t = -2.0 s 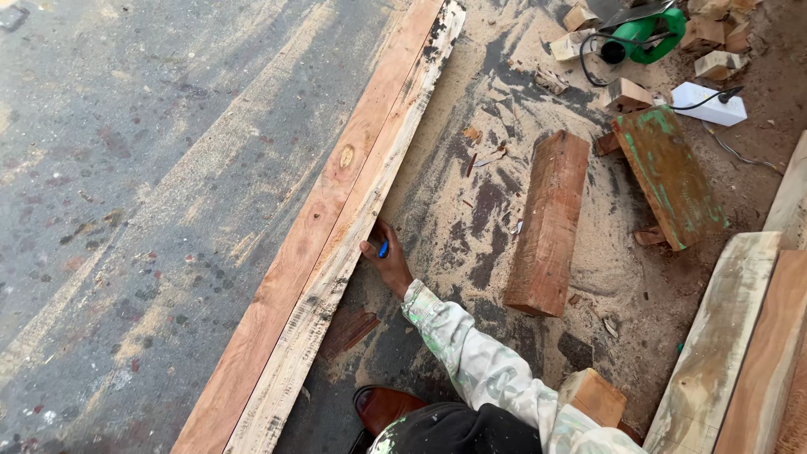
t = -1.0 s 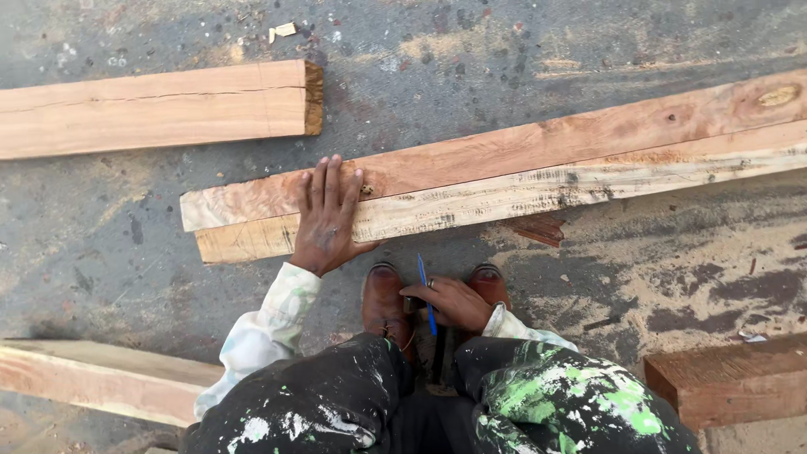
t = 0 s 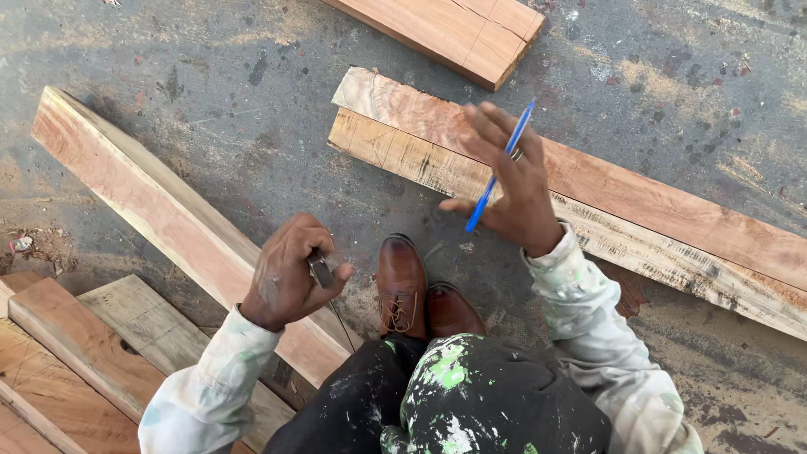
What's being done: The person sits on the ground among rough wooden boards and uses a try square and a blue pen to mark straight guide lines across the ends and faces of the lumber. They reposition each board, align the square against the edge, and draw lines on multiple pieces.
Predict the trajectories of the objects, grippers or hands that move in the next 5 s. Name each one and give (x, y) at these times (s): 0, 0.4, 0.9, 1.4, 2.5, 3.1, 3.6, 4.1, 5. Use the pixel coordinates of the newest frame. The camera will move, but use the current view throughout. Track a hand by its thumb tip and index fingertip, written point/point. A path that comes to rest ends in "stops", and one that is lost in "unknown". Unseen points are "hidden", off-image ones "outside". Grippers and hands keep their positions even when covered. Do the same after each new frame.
blue ballpoint pen: (501, 165) (526, 143) (532, 141) (586, 57) (365, 46) (356, 52) outside (453, 0) (412, 58)
dark metal try square: (323, 274) (393, 112) (396, 94) (391, 94) (383, 126) (386, 118) (392, 95) (434, 111) (427, 137)
left hand: (358, 263)/(328, 240) (419, 111)/(390, 109) (481, 84)/(464, 82) (474, 76)/(460, 79) (476, 63)/(461, 63) (478, 69)/(461, 69) (478, 76)/(458, 73) (511, 101)/(489, 110) (513, 100)/(500, 82)
right hand: (438, 220)/(459, 147) (478, 190)/(513, 110) (481, 185)/(512, 108) (583, 47)/(573, 29) (352, 74)/(360, 68) (342, 84)/(346, 73) (369, 19)/(376, 13) (413, 19)/(420, 14) (386, 92)/(400, 92)

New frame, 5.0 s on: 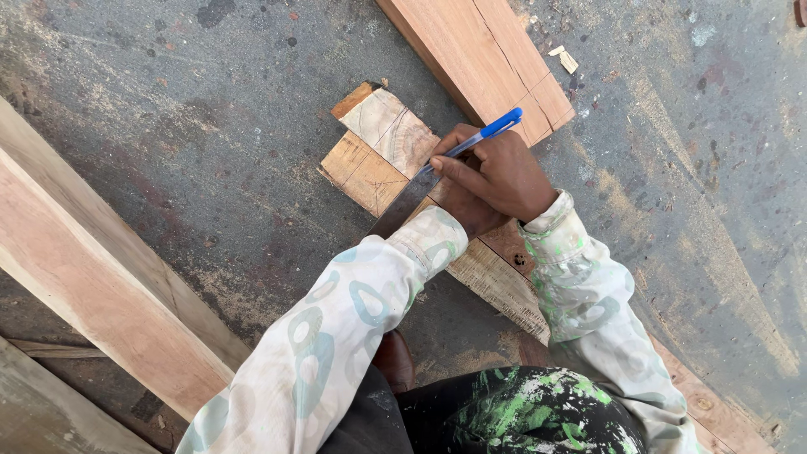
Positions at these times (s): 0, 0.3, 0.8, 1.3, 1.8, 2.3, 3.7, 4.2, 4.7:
blue ballpoint pen: (474, 139) (456, 149) (406, 210) (443, 166) (515, 143) (557, 180) (418, 185) (468, 164) (450, 162)
dark metal try square: (421, 185) (417, 191) (452, 143) (413, 198) (438, 165) (438, 170) (399, 188) (394, 177) (389, 174)
left hand: (522, 189)/(516, 166) (522, 188)/(516, 162) (492, 185)/(485, 157) (522, 201)/(521, 162) (529, 185)/(523, 161) (411, 68)/(411, 105) (389, 157)/(361, 119) (393, 216)/(397, 153) (379, 213)/(397, 153)
right hand: (434, 165)/(441, 163) (422, 174)/(431, 166) (416, 203)/(419, 182) (421, 181)/(431, 170) (491, 123)/(485, 112) (532, 162)/(516, 141) (388, 188)/(410, 167) (438, 155)/(452, 144) (411, 176)/(437, 142)

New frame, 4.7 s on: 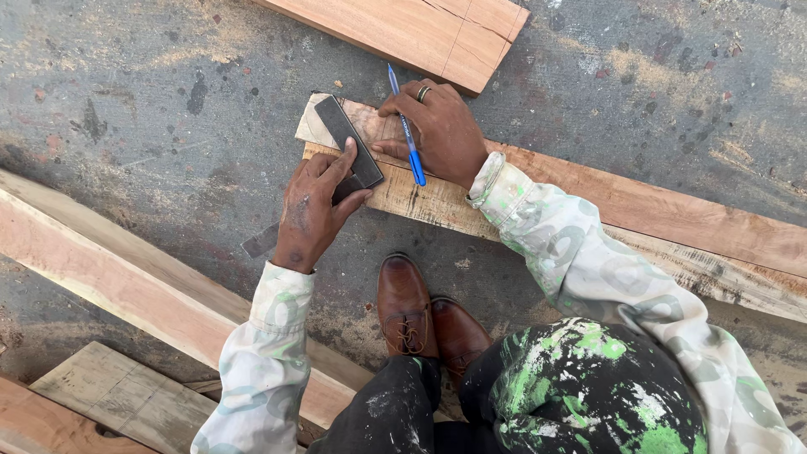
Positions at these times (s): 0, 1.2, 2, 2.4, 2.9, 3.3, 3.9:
left hand: (369, 199)/(355, 140) (367, 157)/(327, 86) (370, 157)/(328, 87) stops
right hand: (373, 155)/(386, 113) (384, 195)/(374, 111) (387, 193)/(380, 113) stops

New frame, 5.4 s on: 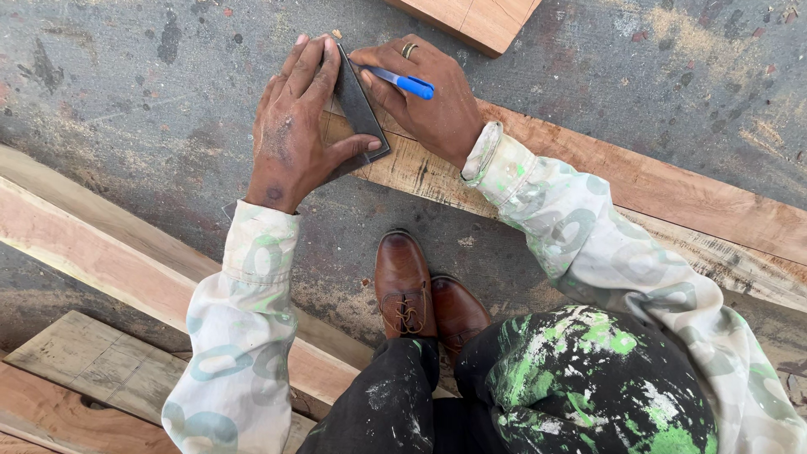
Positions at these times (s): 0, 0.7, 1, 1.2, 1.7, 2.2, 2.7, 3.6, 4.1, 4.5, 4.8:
blue ballpoint pen: (396, 79) (418, 128) (411, 82) (398, 28) (410, 114) (387, 128) (426, 72) (439, 73) stops
dark metal try square: (367, 129) (362, 131) (365, 129) (368, 126) (360, 123) (354, 118) (391, 81) (401, 75) stops
left hand: (373, 151)/(331, 43) (370, 152)/(326, 46) (374, 153)/(331, 44) (377, 151)/(332, 41) (370, 148)/(325, 38) (328, 101)/(339, 47) (361, 114)/(328, 85) (348, 135)/(318, 105) (346, 136)/(318, 104) stops
right hand: (364, 81)/(358, 55) (391, 143)/(383, 123) (382, 117)/(385, 107) (365, 61)/(369, 54) (376, 106)/(366, 76) (361, 160)/(357, 106) (387, 106)/(394, 49) (410, 99)/(412, 47) stops

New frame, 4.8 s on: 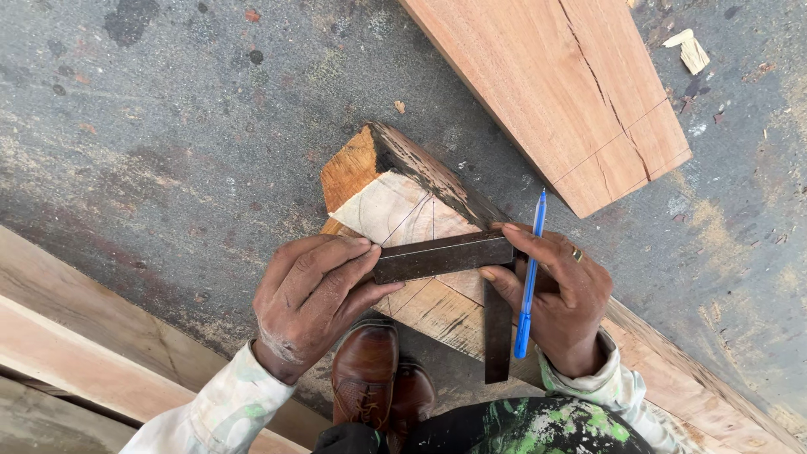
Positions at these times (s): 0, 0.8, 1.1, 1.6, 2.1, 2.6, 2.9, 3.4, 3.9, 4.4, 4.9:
blue ballpoint pen: (531, 274) (529, 274) (528, 276) (531, 276) (528, 278) (531, 279) (531, 280) (533, 278) (540, 273) (639, 282) (545, 261)
dark metal try square: (480, 252) (478, 252) (478, 254) (479, 252) (482, 254) (484, 255) (486, 256) (485, 255) (488, 255) (491, 251) (462, 253)
left hand: (392, 289)/(375, 253) (390, 285)/(372, 252) (389, 287)/(371, 254) (426, 308)/(452, 293) (424, 305)/(451, 292) (428, 305)/(452, 292) (427, 302)/(453, 292) (429, 303)/(455, 292) (429, 305)/(457, 290) stops
right hand: (482, 278)/(508, 231) (479, 276)/(505, 230) (479, 277)/(506, 232) (479, 279)/(506, 232) (480, 282)/(507, 237) (480, 281)/(507, 236) (480, 281)/(510, 237) (481, 280)/(510, 236) (491, 279)/(527, 228) (551, 282)/(537, 254) (460, 256)/(467, 234)

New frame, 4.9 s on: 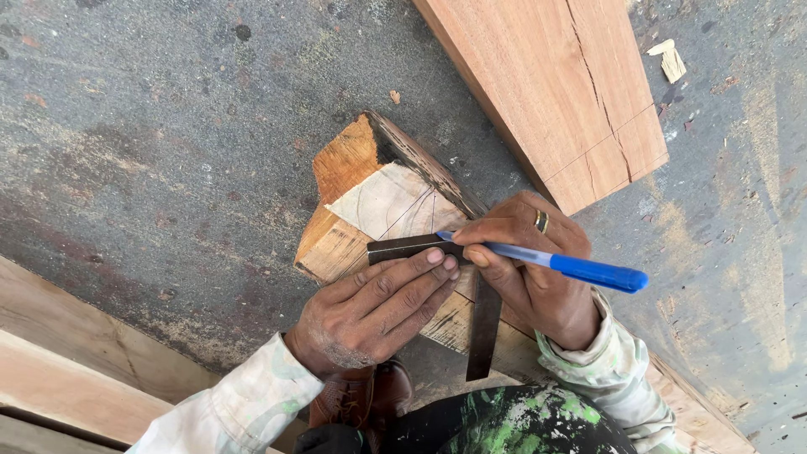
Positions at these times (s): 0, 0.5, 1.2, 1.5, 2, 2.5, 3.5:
blue ballpoint pen: (542, 259) (571, 271) (541, 253) (542, 233) (634, 285) (563, 447) outside
dark metal try square: (454, 250) (467, 247) (462, 245) (463, 246) (462, 249) (516, 395) (468, 452)
left hand: (423, 300)/(453, 283) (417, 295)/(449, 280) (417, 292)/(446, 276) (414, 289)/(444, 274) (407, 280)/(437, 272) (466, 360)/(477, 333) (563, 383)/(597, 330)
right hand: (458, 252)/(464, 230) (485, 249)/(495, 234) (471, 248)/(481, 233) (468, 243)/(479, 230) (574, 271)/(578, 258) outside/(564, 428) (493, 432)/(508, 439)

